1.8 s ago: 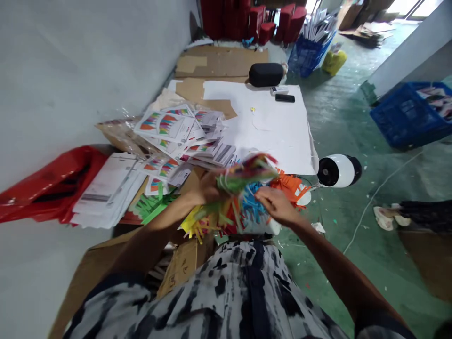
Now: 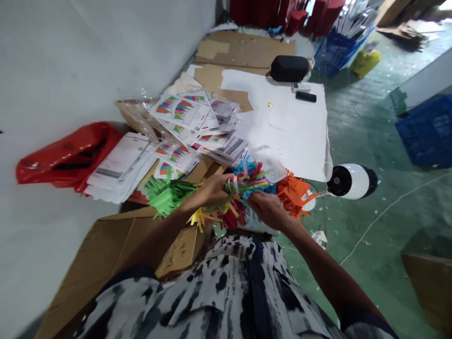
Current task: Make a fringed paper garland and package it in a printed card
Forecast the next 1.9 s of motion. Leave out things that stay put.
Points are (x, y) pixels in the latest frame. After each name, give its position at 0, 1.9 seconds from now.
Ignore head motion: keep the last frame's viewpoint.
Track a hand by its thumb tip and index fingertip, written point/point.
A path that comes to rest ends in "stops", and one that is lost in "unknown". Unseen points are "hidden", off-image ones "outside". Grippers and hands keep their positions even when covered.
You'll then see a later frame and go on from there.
left hand: (233, 203)/(237, 199) (272, 215)/(273, 209)

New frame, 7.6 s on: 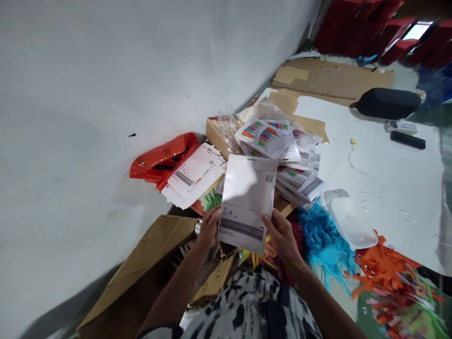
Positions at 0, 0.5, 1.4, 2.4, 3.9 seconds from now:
white printed card sleeve: (246, 202) (241, 223) (276, 241) (257, 222) (187, 159)
left hand: (224, 209)/(227, 209) (224, 191)/(228, 189) (271, 214)/(268, 209) (241, 215)/(240, 212) (181, 166)/(179, 157)
right hand: (262, 215)/(259, 214) (261, 225)/(255, 218) (294, 221)/(288, 215) unknown

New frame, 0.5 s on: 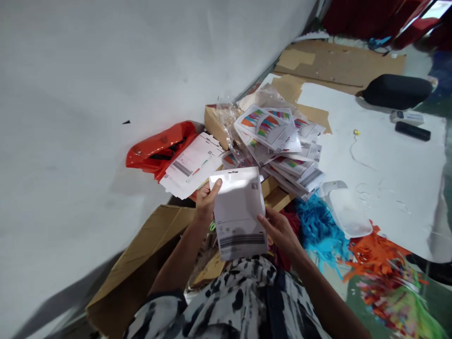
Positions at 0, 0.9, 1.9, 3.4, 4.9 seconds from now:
white printed card sleeve: (239, 213) (272, 229) (254, 212) (185, 149) (186, 163)
white printed card sleeve with open flaps: hidden hidden hidden (195, 162) (255, 135)
left hand: (221, 181)/(225, 179) (269, 203)/(266, 199) (239, 205)/(238, 201) (178, 156)/(176, 146) (168, 169)/(189, 168)
right hand: (259, 215)/(253, 207) (291, 211)/(285, 205) unknown

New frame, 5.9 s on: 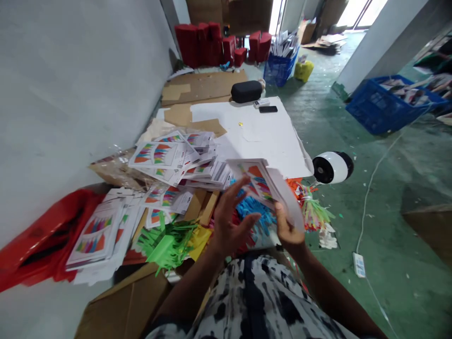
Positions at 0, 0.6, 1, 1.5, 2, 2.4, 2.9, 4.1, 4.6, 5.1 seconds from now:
white printed card sleeve with open flaps: (265, 190) (274, 221) (266, 243) (264, 246) (268, 240) (267, 254) (264, 274) (278, 255) stops
left hand: (258, 215)/(244, 180) (262, 189)/(258, 183) (255, 199)/(257, 195) (259, 203)/(257, 191) (250, 193)/(248, 176) (260, 210)/(258, 202) (256, 228)/(257, 229) (274, 216)/(272, 218) (270, 224)/(276, 219) (265, 229)/(275, 222)
right hand: (273, 206)/(270, 192) (293, 192)/(288, 184) (284, 201)/(279, 198) (287, 202)/(281, 201) unknown

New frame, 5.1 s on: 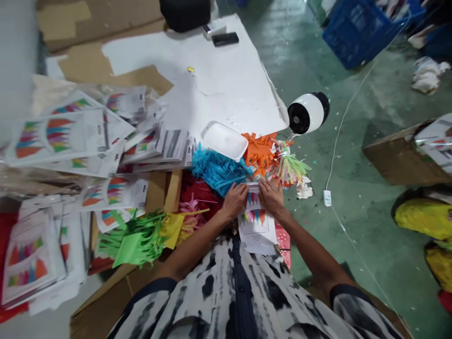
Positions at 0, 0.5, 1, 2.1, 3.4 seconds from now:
white printed card sleeve with open flaps: (256, 217) (253, 203) (241, 204) (257, 183) (256, 184)
left hand: (243, 198)/(252, 188) (241, 202)/(242, 194) (232, 198)/(226, 206) (184, 188)/(190, 190) (187, 208)/(199, 190)
right hand: (259, 191)/(257, 183) (267, 171)/(265, 171) (258, 185)/(255, 167) (306, 164)/(315, 167) (304, 165)/(311, 167)

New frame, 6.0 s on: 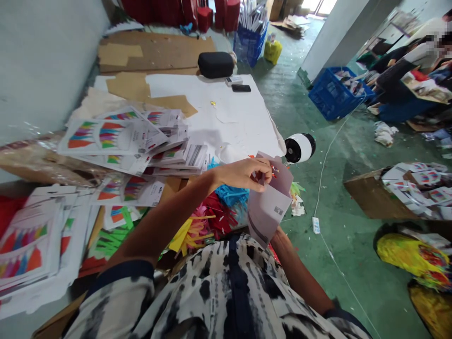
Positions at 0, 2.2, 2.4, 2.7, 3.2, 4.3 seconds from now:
white printed card sleeve with open flaps: (268, 200) (279, 204) (274, 204) (261, 204) (261, 210) (261, 205)
left hand: (264, 189)/(264, 187) (272, 208)/(272, 175) (268, 197)/(257, 186) (254, 176)/(245, 178) (253, 183)/(246, 186) (252, 190)/(250, 192)

